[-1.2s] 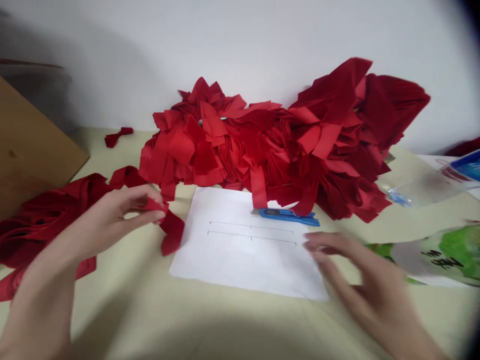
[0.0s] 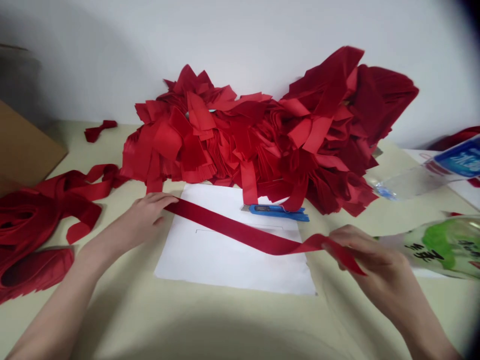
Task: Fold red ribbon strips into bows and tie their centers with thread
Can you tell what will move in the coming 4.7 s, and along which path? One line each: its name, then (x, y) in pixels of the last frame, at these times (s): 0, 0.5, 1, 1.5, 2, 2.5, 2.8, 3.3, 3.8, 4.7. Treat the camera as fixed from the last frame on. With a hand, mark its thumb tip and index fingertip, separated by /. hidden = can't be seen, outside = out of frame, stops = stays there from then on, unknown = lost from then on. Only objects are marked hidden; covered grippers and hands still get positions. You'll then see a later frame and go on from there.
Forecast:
red ribbon strip: (264, 241) (304, 211) (277, 278) (241, 265) (244, 264) (245, 229) (247, 227) (247, 229) (244, 227) (247, 258)
left hand: (160, 213)/(174, 198) (167, 198)/(169, 199) (226, 240)/(231, 243) (236, 247)/(241, 270) (213, 248)/(221, 254) (201, 225)/(189, 232) (202, 223)/(190, 233) (200, 226)/(193, 234) (196, 224)/(192, 230) (240, 276)/(223, 276)

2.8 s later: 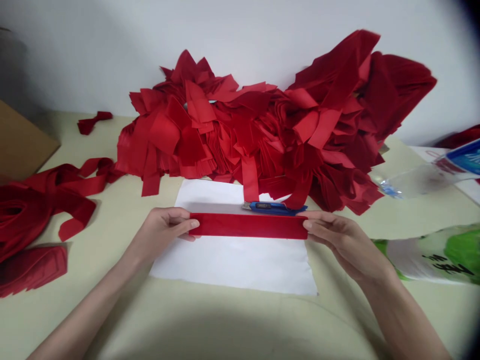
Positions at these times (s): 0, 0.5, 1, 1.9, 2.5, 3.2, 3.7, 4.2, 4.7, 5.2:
red ribbon strip: (248, 225) (248, 228) (245, 226) (248, 260) (241, 239) (244, 242) (254, 247) (248, 244) stops
left hand: (201, 221)/(189, 231) (199, 224)/(192, 233) (194, 221)/(190, 228) (241, 279)/(223, 278) unknown
right hand: (304, 223)/(299, 216) (306, 221)/(304, 221) (301, 217)/(304, 224) (255, 280)/(255, 279) (349, 254)/(359, 226) (347, 256)/(353, 230) (314, 254)/(314, 223) (281, 253)/(273, 229) (275, 256)/(265, 233) (275, 258)/(262, 236)

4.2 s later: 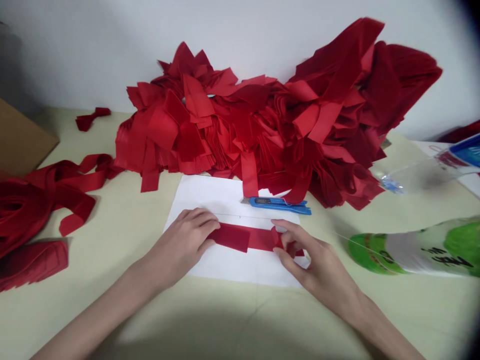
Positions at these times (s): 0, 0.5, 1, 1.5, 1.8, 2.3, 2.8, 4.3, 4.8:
left hand: (212, 236)/(222, 230) (215, 234)/(219, 225) (247, 276)/(242, 236) (245, 276)/(240, 234) (245, 276)/(239, 234) (245, 279)/(241, 237) (244, 279)/(241, 237) (242, 272)/(239, 238) (241, 271)/(234, 237)
right hand: (280, 247)/(272, 223) (274, 250)/(265, 228) (274, 252)/(261, 230) (275, 250)/(263, 234) (276, 246)/(268, 233) (276, 242)/(269, 231) (275, 242)/(270, 231) (287, 254)/(281, 244) (289, 256)/(280, 246)

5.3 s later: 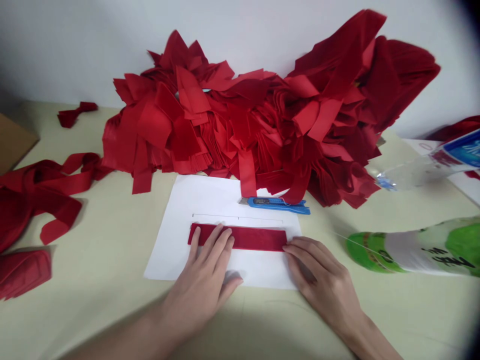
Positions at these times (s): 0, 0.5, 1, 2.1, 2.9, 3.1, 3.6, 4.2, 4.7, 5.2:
red ribbon strip: (239, 238) (238, 238) (239, 239) (234, 239) (238, 241) (240, 242) (241, 241) (243, 243) (242, 244) (250, 229)
left hand: (241, 277)/(235, 239) (241, 276)/(236, 239) (242, 277)/(236, 240) (232, 226)/(231, 231) (229, 229)/(232, 238) (230, 231)/(236, 237) (238, 229)/(241, 237) (245, 230)/(242, 241) (241, 228)/(241, 242) (237, 242)/(239, 242)
right hand: (290, 257)/(284, 250) (291, 256)/(284, 245) (287, 254)/(282, 242) (246, 253)/(236, 252) (248, 248)/(242, 244) (249, 233)/(245, 228) (248, 233)/(245, 236) (248, 231)/(245, 238) (247, 233)/(246, 238) (275, 231)/(269, 229)

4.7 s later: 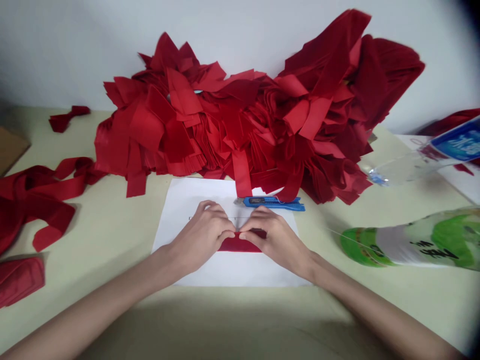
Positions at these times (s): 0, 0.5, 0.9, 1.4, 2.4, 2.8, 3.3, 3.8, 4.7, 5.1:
red ribbon strip: (237, 243) (244, 228) (238, 238) (235, 238) (236, 236) (236, 237) (234, 237) (233, 236) stops
left hand: (235, 228)/(236, 241) (231, 242)/(234, 242) (231, 246)/(233, 253) (231, 244)/(230, 254) (223, 229)/(226, 240) (224, 232)/(227, 236) (223, 231)/(223, 236) (220, 235)/(221, 242) (222, 238)/(219, 248) (223, 239)/(224, 243)
right hand: (241, 233)/(240, 238) (268, 229)/(263, 228) (246, 253)/(245, 251) (241, 245)/(239, 251) (244, 231)/(241, 237) (245, 231)/(243, 237) (244, 228)/(245, 234) (246, 237)/(246, 244) (243, 243)/(242, 246) (243, 241)/(243, 246)

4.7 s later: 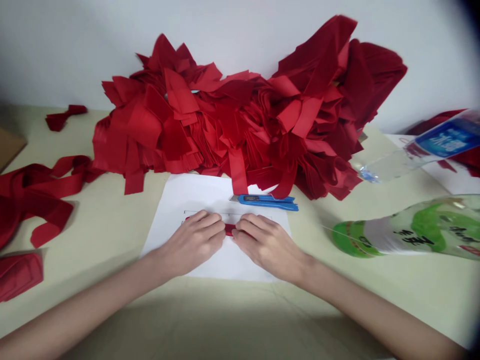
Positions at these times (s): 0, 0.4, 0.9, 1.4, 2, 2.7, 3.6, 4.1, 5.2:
red ribbon strip: (229, 230) (229, 227) (230, 229) (232, 230) (233, 237) (233, 239) (235, 234) (231, 248) (228, 231)
left hand: (219, 232)/(216, 242) (220, 233)/(221, 237) (221, 231)/(220, 237) (228, 228)/(224, 236) (229, 229)/(223, 239) (222, 242)/(221, 251) (229, 237)/(229, 245) (234, 246)/(228, 259) (217, 246)/(228, 247)
right hand: (239, 236)/(238, 239) (239, 234)/(240, 239) (236, 234)/(240, 238) (237, 230)/(237, 233) (235, 232)/(241, 235) (240, 246)/(241, 245) (240, 237)/(233, 232) (244, 249)/(237, 243) (235, 230)/(232, 230)

